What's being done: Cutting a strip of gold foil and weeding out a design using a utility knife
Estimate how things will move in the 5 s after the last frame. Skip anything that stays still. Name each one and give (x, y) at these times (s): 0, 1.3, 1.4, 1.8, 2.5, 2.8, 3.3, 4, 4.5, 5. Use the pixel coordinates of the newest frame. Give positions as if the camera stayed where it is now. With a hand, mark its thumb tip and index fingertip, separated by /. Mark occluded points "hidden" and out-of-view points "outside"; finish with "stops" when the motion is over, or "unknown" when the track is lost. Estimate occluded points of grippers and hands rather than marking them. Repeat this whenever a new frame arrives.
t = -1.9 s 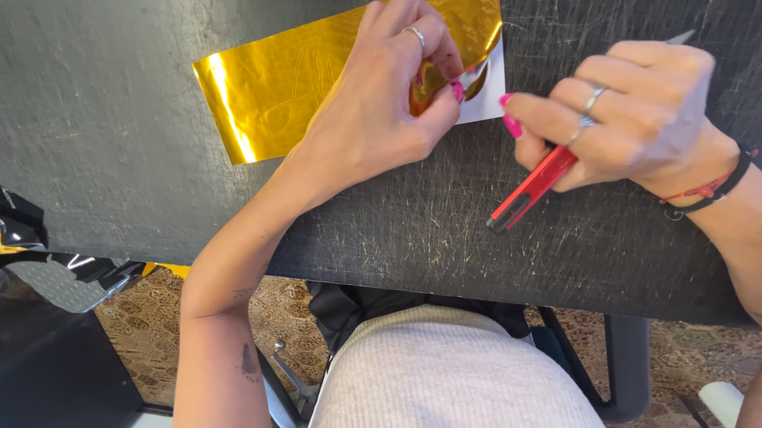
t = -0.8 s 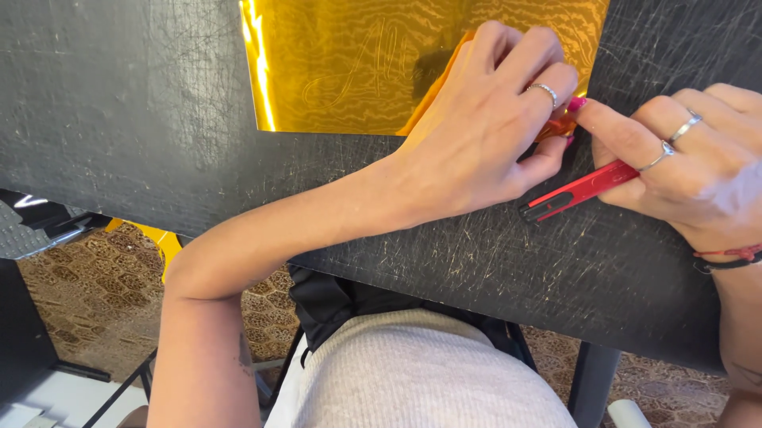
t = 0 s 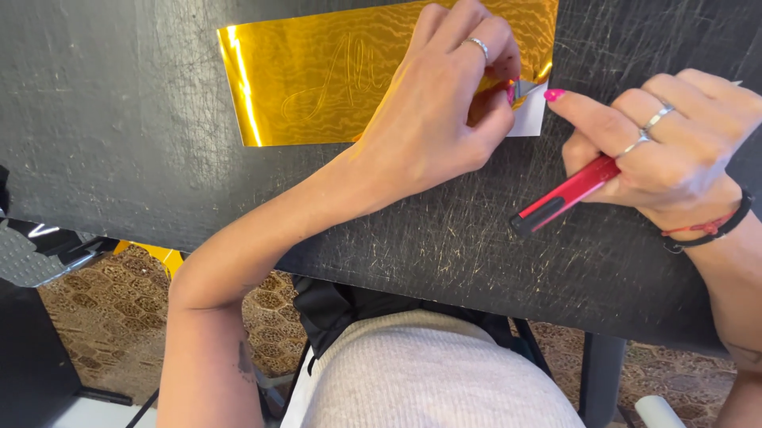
gold foil strip: (383, 74) (397, 80) (399, 78) (400, 79) (405, 81) (403, 80) (401, 80) (397, 82) (401, 82) (404, 82)
red utility knife: (613, 164) (694, 91) (701, 108) (674, 181) (673, 179) (673, 180) (678, 178) (659, 185) stops
left hand: (500, 97)/(505, 80) (516, 109)/(521, 101) (510, 107)/(524, 98) (512, 109)/(532, 83) (522, 108)/(537, 85) (515, 110)/(534, 84) (505, 108)/(539, 89) (512, 114)/(547, 92) (515, 111)/(550, 89) (516, 120)/(558, 94)
right hand: (599, 114)/(552, 94) outside/(672, 53) (673, 88)/(664, 62) (595, 129)/(618, 135) (587, 130)/(610, 133) (586, 130)/(604, 132) (599, 122)/(621, 128) (588, 131)/(608, 133) stops

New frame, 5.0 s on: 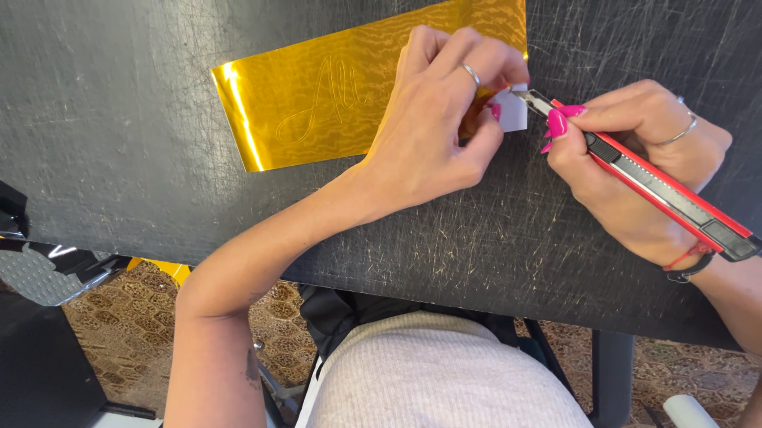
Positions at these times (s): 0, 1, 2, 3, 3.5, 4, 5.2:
gold foil strip: (374, 90) (359, 88) (362, 55) (362, 53) (364, 80) (418, 107) (429, 86)
red utility knife: (637, 174) (602, 102) (595, 106) (593, 101) (668, 101) (572, 168) (579, 135)
left hand: (485, 119)/(519, 92) (501, 125)/(487, 73) (449, 120)/(461, 87) (455, 123)/(455, 95) (403, 121)/(493, 36) (473, 153)/(481, 44) (479, 134)/(487, 34)
right hand: (558, 121)/(576, 129) (519, 77)/(573, 62) (526, 83)/(567, 67) (532, 82)/(579, 62) (649, 84)/(629, 53) (554, 139)/(563, 122) (560, 106)/(560, 102)

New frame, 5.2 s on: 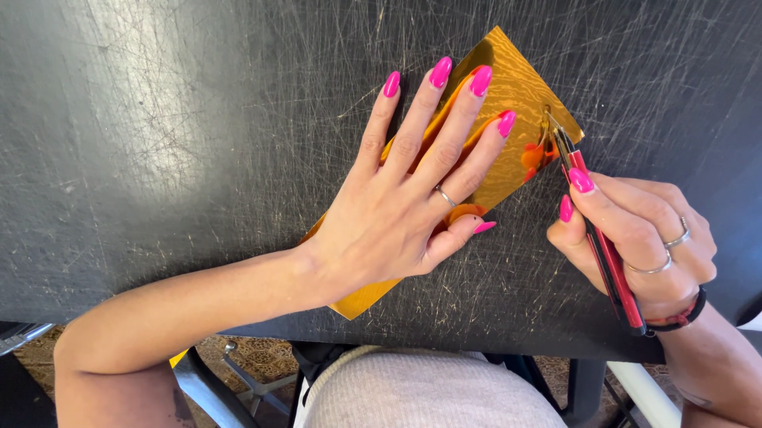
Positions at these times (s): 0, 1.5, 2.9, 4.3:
gold foil strip: (441, 169) (440, 175) (361, 176) (368, 175)
red utility knife: (598, 226) (593, 230) (655, 255) (667, 259)
left hand: (495, 221)/(509, 123) (499, 223)/(511, 126) (465, 262)/(513, 239) (488, 237)/(498, 237)
right hand: (575, 189)/(578, 190) (575, 195)/(574, 192) (607, 225)/(615, 238) (609, 219)/(618, 232)

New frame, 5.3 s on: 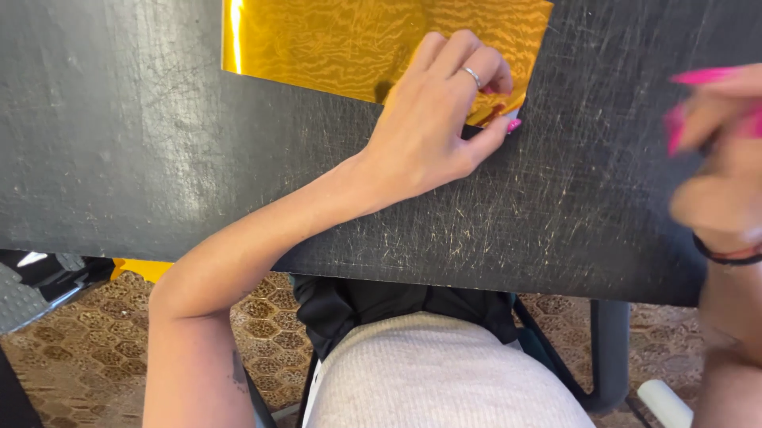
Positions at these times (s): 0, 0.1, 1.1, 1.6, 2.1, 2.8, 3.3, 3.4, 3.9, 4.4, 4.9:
red utility knife: (641, 143) (640, 145) (585, 76) (589, 71) (589, 79) (587, 67) (585, 70) (585, 72) (641, 112) (620, 184) (610, 183)
left hand: (511, 119)/(498, 95) (509, 121)/(495, 98) (488, 95)/(473, 100) (505, 131)/(480, 125) (509, 136)/(484, 124) (493, 90)/(476, 95) (487, 90)/(469, 98) (489, 90)/(470, 98) (479, 99)/(473, 101) stops
right hand: (676, 147)/(658, 80) (620, 136)/(594, 82) (529, 81)/(554, 94) (531, 83)/(538, 92) (529, 95)/(528, 84) (528, 84)/(527, 85) (530, 82)/(524, 91) (530, 83)/(525, 96) (704, 118)/(659, 99) (564, 143)/(592, 163) (551, 149)/(574, 167)

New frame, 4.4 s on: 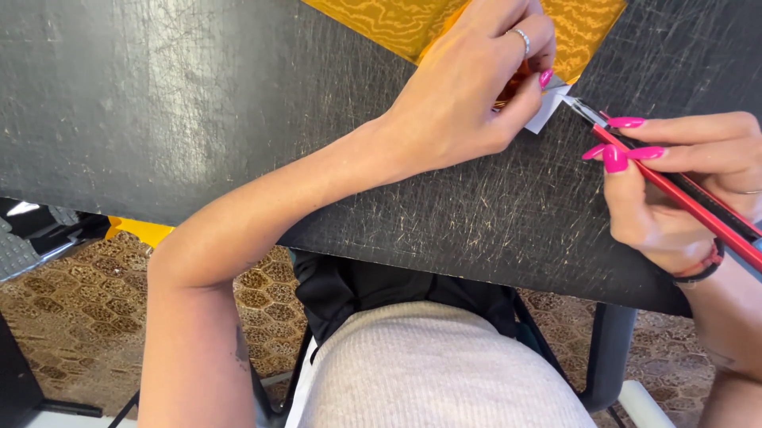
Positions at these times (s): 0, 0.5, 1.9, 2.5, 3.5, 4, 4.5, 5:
gold foil strip: (436, 17) (437, 15) (459, 11) outside outside (485, 2) (470, 10) (467, 16)
red utility knife: (673, 188) (662, 186) (620, 204) (590, 202) (590, 201) (700, 74) (588, 30) (571, 25)
left hand: (534, 75)/(531, 73) (538, 78)/(534, 75) (545, 119)/(552, 90) (531, 114)/(552, 80) (535, 122)/(540, 87) (531, 110)/(526, 104) (467, 100)/(463, 103) (467, 99)/(461, 101)
right hand: (614, 138)/(642, 162) (600, 142)/(622, 164) (581, 166)/(600, 185) (557, 194)/(580, 196) (555, 199)/(581, 197) (703, 96)/(703, 55) (585, 17)/(557, 50) outside/(557, 38)

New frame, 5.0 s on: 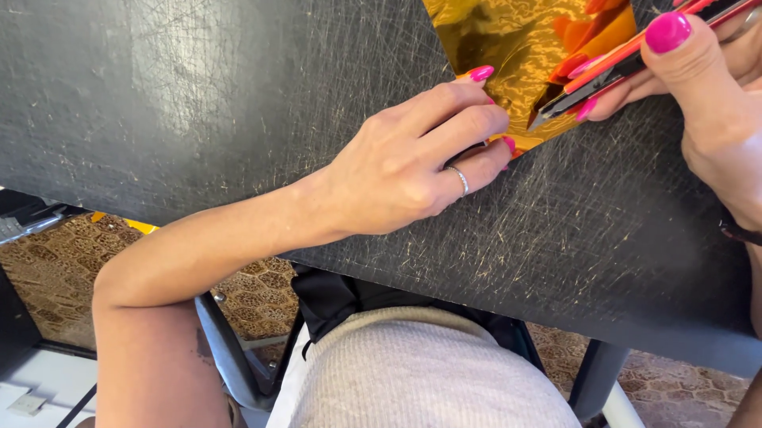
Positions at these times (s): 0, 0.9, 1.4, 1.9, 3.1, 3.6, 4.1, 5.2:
gold foil strip: (524, 42) (528, 49) (533, 48) (535, 51) (527, 48) outside (359, 144) outside
red utility knife: (643, 53) (628, 59) (639, 54) (645, 58) (655, 54) outside hidden (537, 228)
left hand: (507, 141)/(500, 142) (506, 155)/(504, 149) (513, 162)/(508, 157) (512, 158)/(506, 158) (525, 146)/(525, 146) (467, 163)/(484, 153) (398, 221)/(400, 221) (471, 152)/(479, 141)
right hand: (662, 11)/(620, 65) (661, 11)/(640, 47) (677, 9)/(630, 57) (664, 3)/(643, 81) (654, 11)/(634, 123) (707, 44)/(679, 54) outside (516, 258)/(455, 195)

